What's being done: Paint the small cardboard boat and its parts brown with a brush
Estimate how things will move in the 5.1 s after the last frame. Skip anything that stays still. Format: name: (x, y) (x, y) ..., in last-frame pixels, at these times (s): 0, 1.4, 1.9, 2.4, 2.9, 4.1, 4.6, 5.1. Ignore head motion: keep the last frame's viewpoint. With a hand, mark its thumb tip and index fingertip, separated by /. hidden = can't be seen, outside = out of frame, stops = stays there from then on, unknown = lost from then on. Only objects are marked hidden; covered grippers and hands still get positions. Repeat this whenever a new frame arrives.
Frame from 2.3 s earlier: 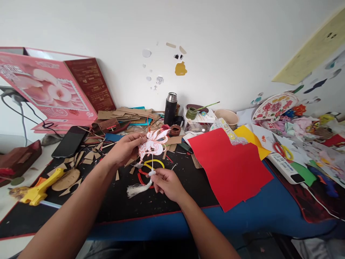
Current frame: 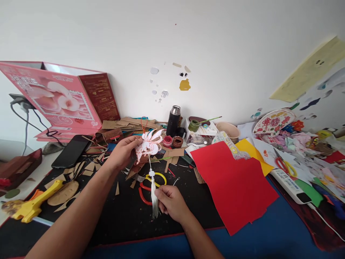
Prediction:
pink and white paper-cut ornament with tassel: (149, 147) (166, 165) (169, 169) (168, 165) (168, 166) (168, 168) (164, 160) (165, 165)
left hand: (147, 141)/(144, 142) (168, 161)/(164, 161) (172, 163)/(166, 166) (170, 158)/(163, 161) (169, 159)/(161, 163) (167, 161)/(159, 166) (163, 154)/(154, 159) (163, 158)/(156, 163)
right hand: (155, 189)/(159, 201) (158, 171)/(156, 158) (171, 170)/(168, 158) (173, 172)/(171, 159) (178, 164)/(176, 161) (174, 172)/(175, 180) (165, 179)/(163, 185) (173, 170)/(171, 172)

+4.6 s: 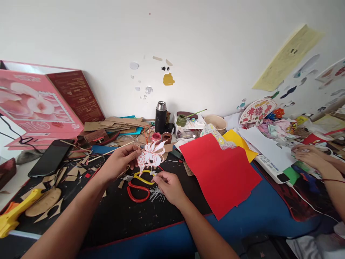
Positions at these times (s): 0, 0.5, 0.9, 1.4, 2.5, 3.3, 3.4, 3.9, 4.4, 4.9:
pink and white paper-cut ornament with tassel: (150, 157) (151, 162) (151, 164) (149, 169) (146, 152) (181, 151) (186, 150) stops
left hand: (147, 151)/(140, 157) (147, 155)/(141, 161) (146, 157)/(143, 163) (146, 160)/(142, 166) (139, 144)/(135, 149) (180, 146)/(174, 148) (184, 147)/(179, 148) (186, 150)/(183, 146) (184, 148)/(182, 144) (137, 141)/(136, 139)
right hand: (152, 175)/(152, 182) (158, 166)/(158, 168) (154, 164)/(154, 166) (158, 160)/(161, 169) (145, 187)/(144, 191) (172, 194)/(169, 206) (178, 190)/(174, 202) (192, 194)/(185, 205) (188, 205)/(180, 218) (159, 185)/(156, 195)

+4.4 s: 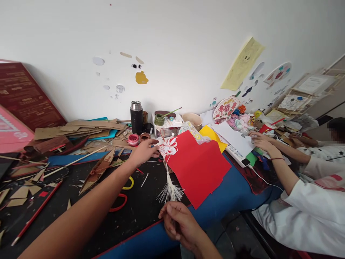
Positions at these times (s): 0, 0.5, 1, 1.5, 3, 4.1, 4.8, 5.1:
small cardboard boat: (98, 171) (98, 171) (98, 171) (98, 171) (99, 172) (100, 177) (93, 186) (92, 187)
green-handled paintbrush: hidden hidden hidden (118, 163) (123, 154) (119, 150) (115, 155) (112, 155)
left hand: (162, 147)/(160, 144) (106, 145)/(106, 143) (91, 158)/(93, 155) (87, 160)/(92, 159) (93, 162)/(97, 170) (100, 166)/(99, 177) (100, 167)/(100, 175) (98, 169)/(101, 179)
right hand: (166, 202)/(159, 217) (135, 188)/(134, 200) (150, 173)/(149, 182) (121, 167)/(124, 173) (121, 152)/(124, 160) (112, 152)/(118, 158) (106, 157)/(113, 162) (104, 158)/(110, 162)

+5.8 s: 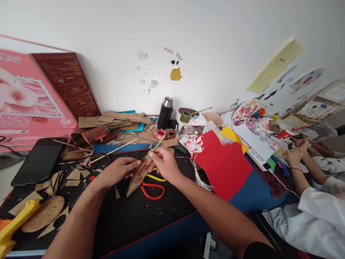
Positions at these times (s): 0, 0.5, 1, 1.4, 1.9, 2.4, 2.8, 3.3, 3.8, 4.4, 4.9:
small cardboard boat: (139, 176) (142, 169) (142, 171) (143, 171) (141, 170) (143, 168) (145, 165) (145, 166) (146, 163) stops
green-handled paintbrush: (154, 150) (158, 156) (160, 159) (159, 161) (161, 162) (165, 159) (167, 158) (170, 154) (169, 152) (170, 163) (171, 156)
left hand: (145, 161)/(139, 171) (141, 159)/(140, 161) (144, 160)/(141, 167) (145, 161)/(143, 168) (144, 160)/(141, 167) (148, 157)/(142, 162) (146, 156)/(146, 158) (146, 156)/(150, 156) (145, 154)/(153, 152) (144, 154)/(154, 151) (143, 155)/(150, 149)
right hand: (147, 153)/(149, 155) (151, 160)/(152, 160) (152, 162)/(153, 163) (151, 165)/(151, 165) (152, 165)/(152, 165) (157, 162)/(156, 162) (161, 159)/(160, 160) (166, 153)/(165, 155) (167, 150)/(165, 152) (163, 155)/(158, 163) (166, 147)/(160, 155)

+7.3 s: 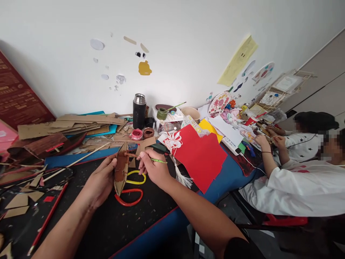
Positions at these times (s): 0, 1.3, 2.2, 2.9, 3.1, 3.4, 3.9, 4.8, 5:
small cardboard boat: (121, 169) (120, 167) (117, 165) (123, 166) (118, 163) (121, 163) (119, 160) stops
green-handled paintbrush: (146, 158) (142, 163) (142, 161) (143, 159) (141, 167) (143, 160) (144, 169) stops
left hand: (121, 158)/(122, 153) (123, 157)/(118, 153) (118, 157)/(115, 154) (124, 157)/(120, 153) (119, 156)/(113, 153) (122, 157)/(118, 153) stops
right hand: (140, 151)/(137, 160) (136, 157)/(135, 166) (135, 153)/(132, 163) (135, 153)/(133, 162) (133, 160)/(132, 170) (136, 154)/(133, 164) (138, 161)/(136, 172) (139, 160)/(136, 172) (140, 158)/(137, 170)

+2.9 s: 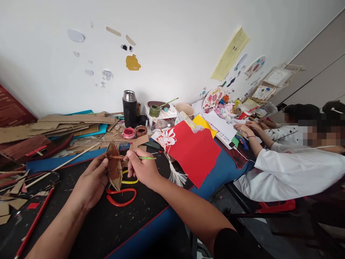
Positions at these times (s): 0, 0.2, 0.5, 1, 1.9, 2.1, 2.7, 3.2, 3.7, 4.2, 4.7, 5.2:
small cardboard boat: (114, 166) (108, 164) (111, 163) (109, 160) (108, 160) (110, 160) (114, 161) (113, 162) (117, 163) (116, 166) (116, 167) (118, 168)
green-handled paintbrush: (134, 158) (133, 166) (135, 159) (136, 168) (137, 168) (136, 166) (135, 161) (137, 161) (136, 159) (134, 159) (134, 161) (135, 152)
left hand: (114, 157)/(111, 153) (109, 156)/(103, 153) (112, 157)/(109, 153) (110, 156)/(106, 154) (108, 156)/(105, 153) (109, 156)/(107, 152) (112, 156)/(112, 153) (110, 156)/(110, 155) (114, 157)/(114, 154) (114, 158)/(115, 155) (112, 158)/(116, 155) (117, 160)/(119, 155)
right hand: (125, 152)/(124, 162) (124, 159)/(123, 170) (126, 153)/(125, 163) (129, 161)/(127, 172) (131, 160)/(128, 172) (131, 157)/(130, 169) (130, 153)/(127, 165) (133, 154)/(129, 166) (131, 152)/(127, 163) (127, 149)/(125, 162) (125, 151)/(123, 164) (131, 143)/(128, 156)

